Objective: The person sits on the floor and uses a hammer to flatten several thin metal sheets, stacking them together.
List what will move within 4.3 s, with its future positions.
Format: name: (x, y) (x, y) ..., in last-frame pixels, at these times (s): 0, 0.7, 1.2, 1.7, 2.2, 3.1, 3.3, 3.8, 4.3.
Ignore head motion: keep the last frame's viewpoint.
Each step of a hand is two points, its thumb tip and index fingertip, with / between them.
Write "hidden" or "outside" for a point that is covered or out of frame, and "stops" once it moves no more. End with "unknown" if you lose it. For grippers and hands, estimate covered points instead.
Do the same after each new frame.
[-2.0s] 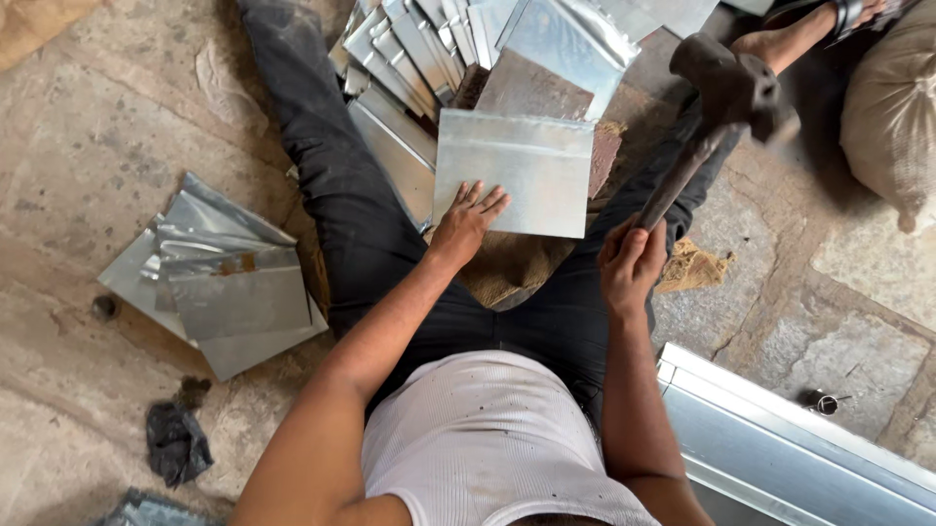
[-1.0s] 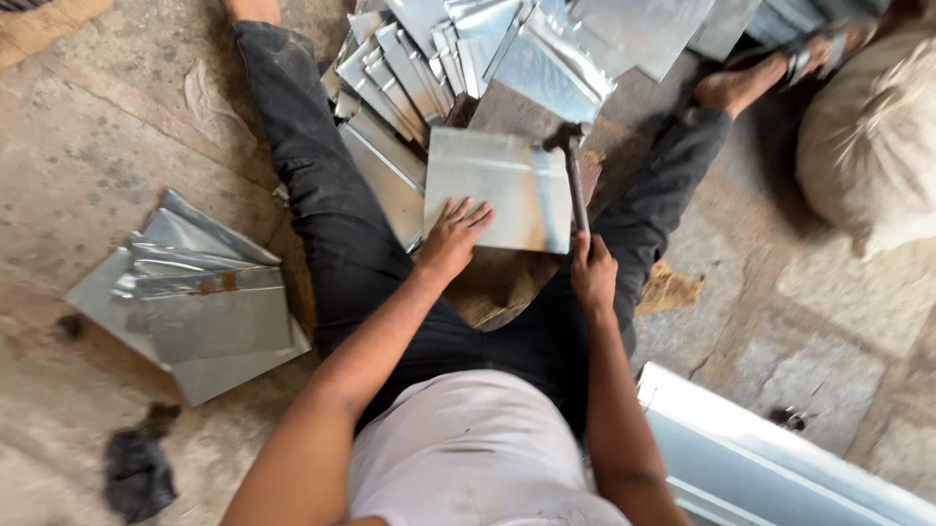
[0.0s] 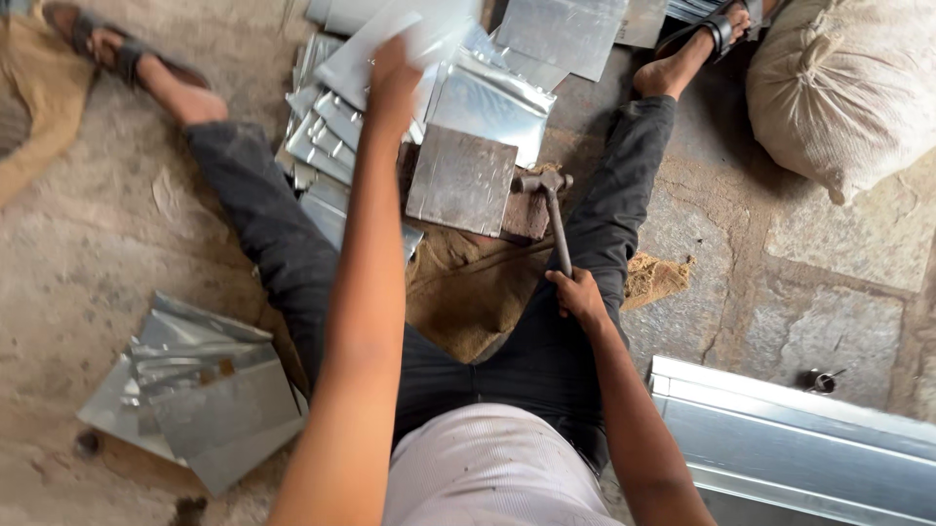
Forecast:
hammer: (557, 226) (579, 206) (568, 203) (540, 205) (545, 210) (550, 217) stops
thin metal sheet with folded edge: (328, 216) (328, 216) (328, 216) (334, 216) (351, 235) (315, 189) (341, 171) (462, 186) (462, 181)
left hand: (415, 67)/(418, 44) (419, 219)/(408, 209) (436, 254)/(439, 212) (429, 246)/(433, 223) (437, 272)/(433, 259) (377, 206)/(369, 214) (398, 208)/(392, 213) (479, 248)/(474, 232) (408, 199)/(396, 208)
right hand: (550, 272)/(558, 284) (556, 250)/(574, 261) (549, 254)/(565, 267) (500, 257)/(510, 264) (509, 258)/(517, 262) (511, 261)/(518, 276) (524, 250)/(522, 272) (552, 245)/(528, 271) (549, 244)/(534, 254)

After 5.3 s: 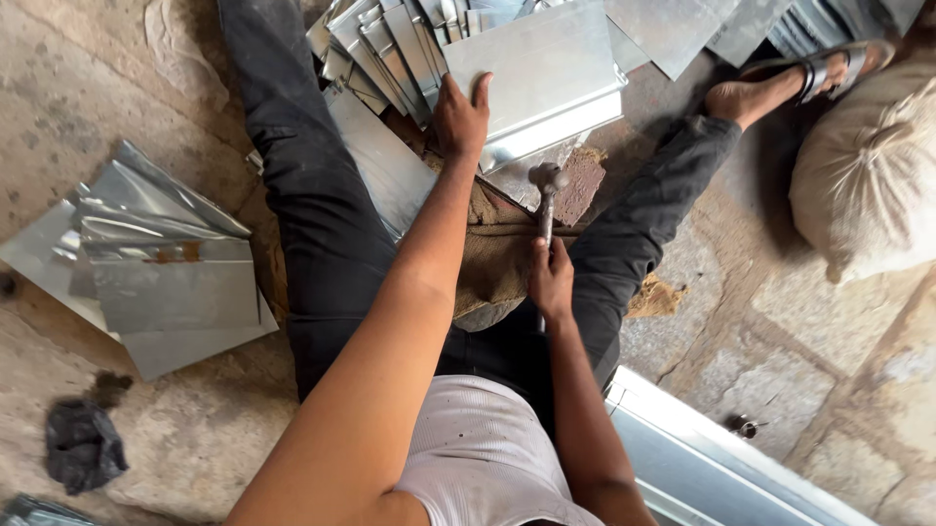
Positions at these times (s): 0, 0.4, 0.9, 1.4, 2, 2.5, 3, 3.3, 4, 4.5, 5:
hammer: (546, 222) (792, 303) (597, 178) (561, 205) (634, 215) (878, 423) (755, 203) (774, 352) (787, 381) (869, 296) (632, 207)
thin metal sheet with folded edge: (534, 82) (547, 79) (542, 84) (540, 83) (544, 93) (541, 95) (535, 99) (524, 96) (506, 115) (502, 114) (496, 130)
left hand: (489, 75)/(450, 75) (496, 75)/(466, 78) (484, 68)/(467, 75) (480, 71)/(470, 79) (501, 82)/(464, 83) (499, 83)/(465, 85) (488, 88)/(460, 92) (473, 91)/(453, 101) (457, 116)/(439, 129) (450, 120)/(434, 124) (440, 129)/(421, 126)
right hand: (543, 238)/(540, 247) (708, 317)/(692, 280) (581, 223)/(568, 235) (550, 246)/(540, 257) (587, 261)/(577, 259) (743, 366)/(715, 308) (694, 290)/(658, 287) (680, 310)/(666, 279) (700, 337)/(675, 298) (760, 336)/(709, 317) (612, 257)/(597, 270)

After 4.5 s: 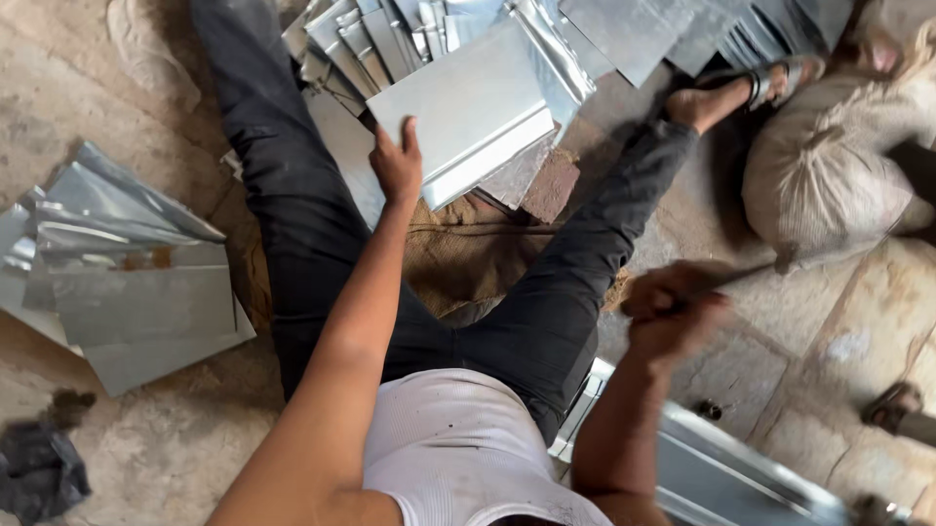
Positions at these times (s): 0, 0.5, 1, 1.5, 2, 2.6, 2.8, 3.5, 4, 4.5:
hammer: (804, 259) (592, 197) (584, 197) (846, 306) (728, 192) (553, 199) (529, 215) (531, 219) (767, 310) (832, 233)
thin metal sheet with folded edge: (462, 113) (458, 127) (454, 129) (443, 128) (443, 132) (439, 130) (442, 125) (435, 136) (443, 134) (443, 134)
left hand: (411, 118)/(395, 123) (402, 126)/(382, 124) (400, 128)/(388, 134) (385, 131)/(373, 141) (385, 134)/(374, 143) (386, 138)/(366, 143) (411, 145)/(352, 144) (474, 146)/(492, 115) (484, 144)/(497, 112) (484, 140)/(496, 105)
right hand: (717, 303)/(671, 291) (576, 245)/(563, 259) (592, 247)/(580, 247) (750, 285)/(711, 254) (677, 248)/(651, 241) (544, 244)/(534, 257) (514, 250)/(510, 264) (526, 254)/(514, 268) (682, 281)/(657, 246) (757, 270)/(708, 250)

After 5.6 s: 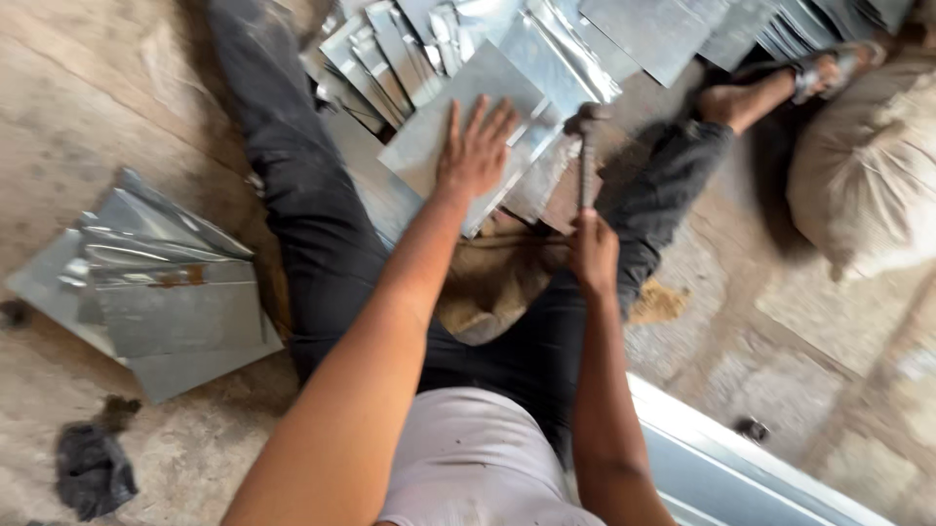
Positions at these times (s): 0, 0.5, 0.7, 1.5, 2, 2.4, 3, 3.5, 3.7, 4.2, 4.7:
hammer: (588, 168) (573, 178) (628, 163) (835, 271) (760, 203) (562, 191) (616, 201) (854, 317) (604, 202) (822, 345) (811, 272)
thin metal sheet with folded edge: (468, 139) (471, 133) (472, 137) (484, 134) (485, 135) (488, 131) (488, 118) stops
right hand: (590, 205)/(575, 223) (585, 216)/(574, 238) (625, 221)/(606, 245) (779, 297)/(725, 261) (709, 262)/(677, 272) (582, 229)/(571, 236) (606, 244)/(612, 235) (793, 337)/(748, 286) (624, 236)/(598, 232) (725, 325)/(699, 291) (744, 303)/(701, 284)

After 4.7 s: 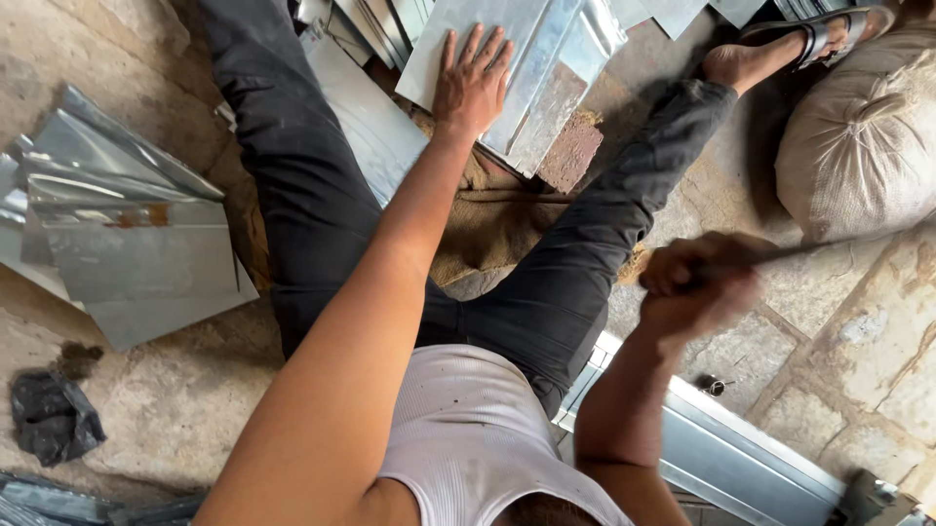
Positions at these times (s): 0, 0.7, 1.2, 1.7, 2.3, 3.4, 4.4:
hammer: (819, 248) (860, 271) (644, 158) (546, 159) (626, 178) (775, 316) (531, 200)
left hand: (506, 72)/(509, 41) (507, 72)/(511, 38) (504, 78)/(508, 40) (500, 71)/(505, 36) (484, 81)/(503, 34) (481, 91)/(496, 46) (475, 90)/(491, 43)
right hand: (748, 275)/(704, 253) (781, 302)/(747, 255) (620, 219)/(600, 240) (578, 215)/(559, 230) (611, 247)/(603, 226) (740, 332)/(692, 307) (539, 255)/(528, 273)

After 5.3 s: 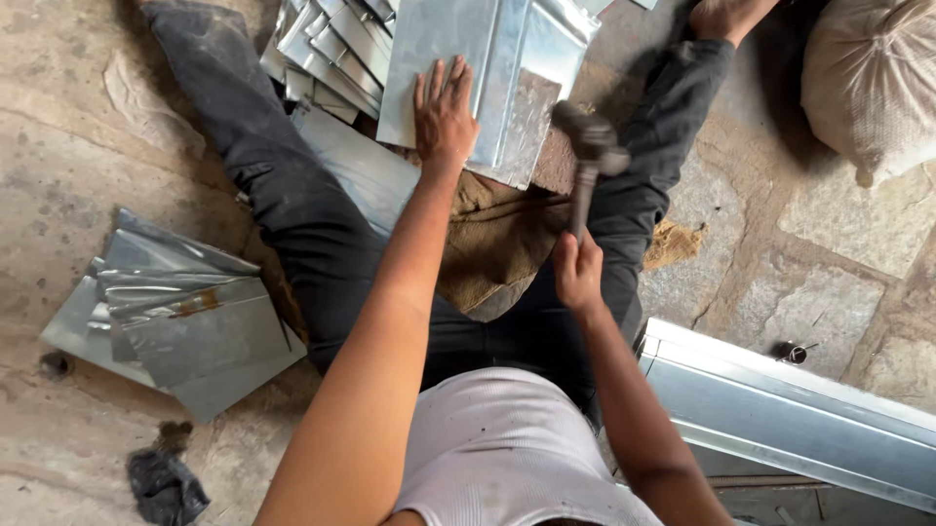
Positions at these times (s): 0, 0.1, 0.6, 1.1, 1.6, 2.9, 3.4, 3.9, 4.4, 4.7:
hammer: (585, 183) (538, 184) (549, 149) (579, 180) (576, 177) (613, 123) (572, 174) (569, 167) (577, 160) (591, 170)
thin metal sheet with folded edge: (450, 66) (452, 77) (456, 83) (450, 76) (461, 137) (459, 148) (463, 152) (474, 100) (468, 103) (478, 111)
left hand: (468, 119)/(464, 67) (467, 120)/(463, 67) (469, 109)/(474, 70) (479, 106)/(472, 66) (476, 225)/(469, 172) (430, 215)/(461, 189) (447, 185)/(470, 181) (482, 35)/outside (487, 95)/(481, 55) (478, 145)/(446, 100)
right hand: (563, 232)/(558, 251) (554, 223)/(555, 243) (561, 205)/(556, 230) (583, 221)/(570, 249) (579, 216)/(565, 242) (594, 177)/(581, 192) (567, 213)/(563, 238) (564, 212)/(558, 236) (566, 198)/(563, 201) (576, 188)/(573, 199)

